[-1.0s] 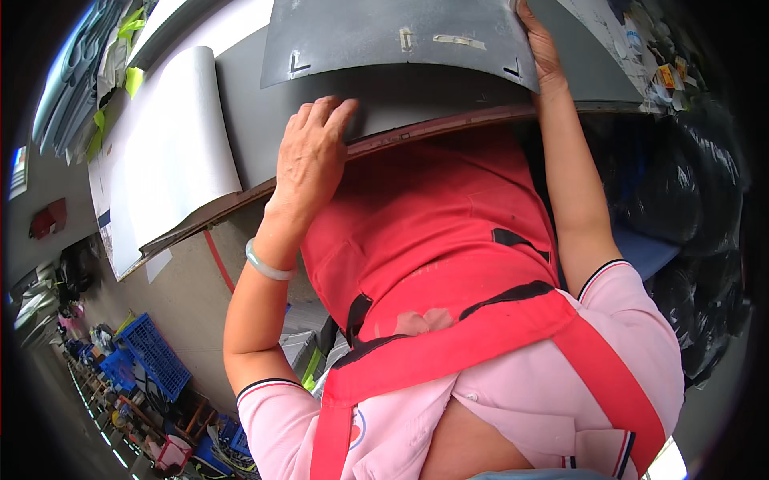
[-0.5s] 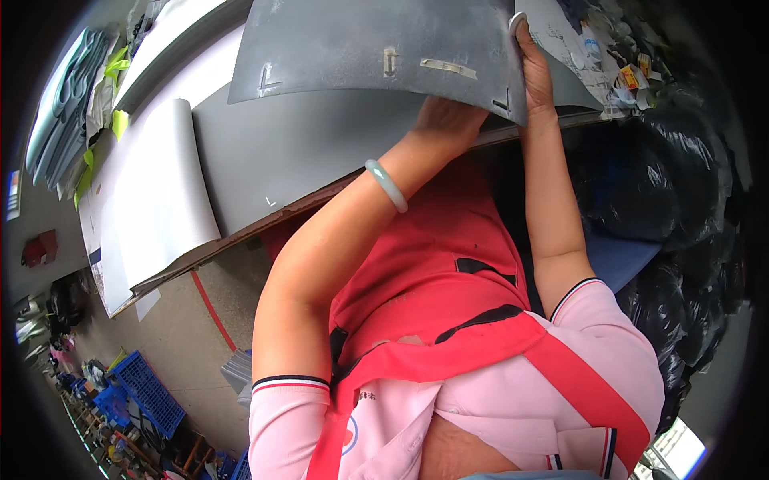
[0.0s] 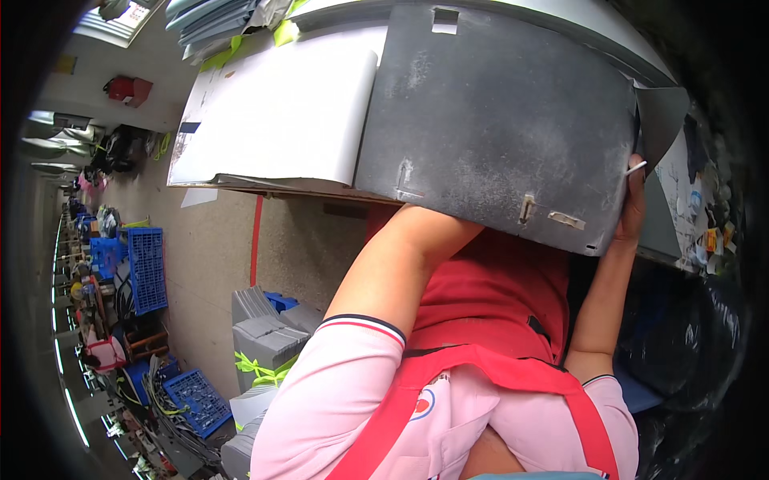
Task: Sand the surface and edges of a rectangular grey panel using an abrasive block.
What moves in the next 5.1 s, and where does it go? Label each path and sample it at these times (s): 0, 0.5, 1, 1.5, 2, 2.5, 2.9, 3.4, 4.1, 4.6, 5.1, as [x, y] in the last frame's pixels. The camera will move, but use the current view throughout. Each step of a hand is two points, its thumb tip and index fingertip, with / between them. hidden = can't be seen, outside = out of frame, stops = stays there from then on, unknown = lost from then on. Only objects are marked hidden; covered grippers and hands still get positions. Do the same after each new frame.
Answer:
grey rectangular template panel with cut-outs: [499, 126] [479, 135] [479, 128] [473, 132] [479, 133] [472, 148] [480, 147] [477, 140] [484, 147] stops
small round white chalk-like block: [636, 168] [642, 148] [614, 124] [609, 126] [602, 128] [570, 141] stops
flexible grey sheet with white backing: [658, 120] [279, 97] [288, 124] [294, 131] [291, 129] [288, 120] stops
left hand: [518, 67]/[522, 55] [181, 83]/[186, 85] [187, 156]/[184, 159] [205, 159]/[200, 160] [198, 180]/[175, 183] [381, 322]/[393, 302] [490, 386]/[499, 375] [472, 223]/[480, 209] [425, 199]/[429, 185] [422, 200]/[424, 190] [420, 198]/[423, 188]
right hand: [634, 164]/[610, 143] [641, 145]/[623, 137] [609, 121]/[584, 109] [612, 130]/[589, 123] [600, 125]/[578, 117] [575, 140]/[572, 142] [575, 140]/[571, 143] [574, 139]/[571, 144] [575, 140]/[577, 147] stops

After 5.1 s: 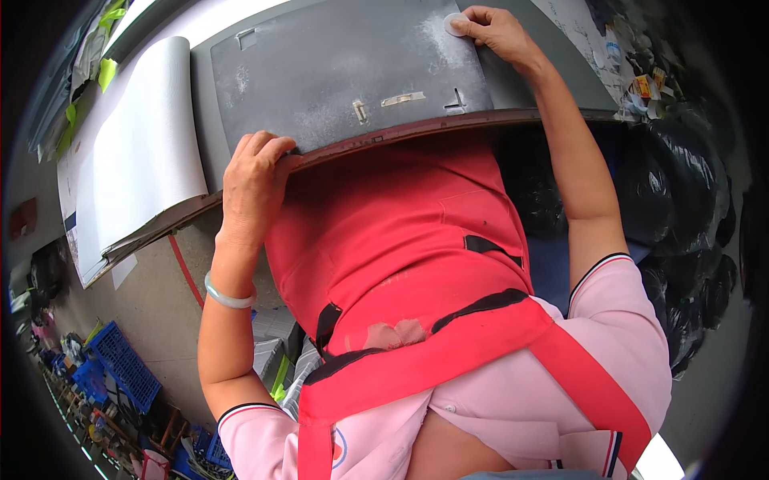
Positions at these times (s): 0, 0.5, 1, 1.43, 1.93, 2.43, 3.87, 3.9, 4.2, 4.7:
small round white chalk-like block: [455, 24] [455, 25] [468, 30] [461, 55] hidden hidden outside outside [252, 28] [263, 29]
left hand: [293, 158]/[291, 146] [294, 157]/[291, 143] [391, 106]/[384, 99] [389, 81]/[388, 67] [387, 77]/[392, 54] [386, 76]/[393, 53] [399, 84]/[401, 61] stops
right hand: [453, 25]/[462, 36] [453, 25]/[462, 34] [459, 28]/[463, 34] [457, 55]/[458, 60] [456, 102]/[460, 97] [468, 93]/[472, 88] outside outside [248, 28]/[257, 22] [252, 23]/[256, 22]

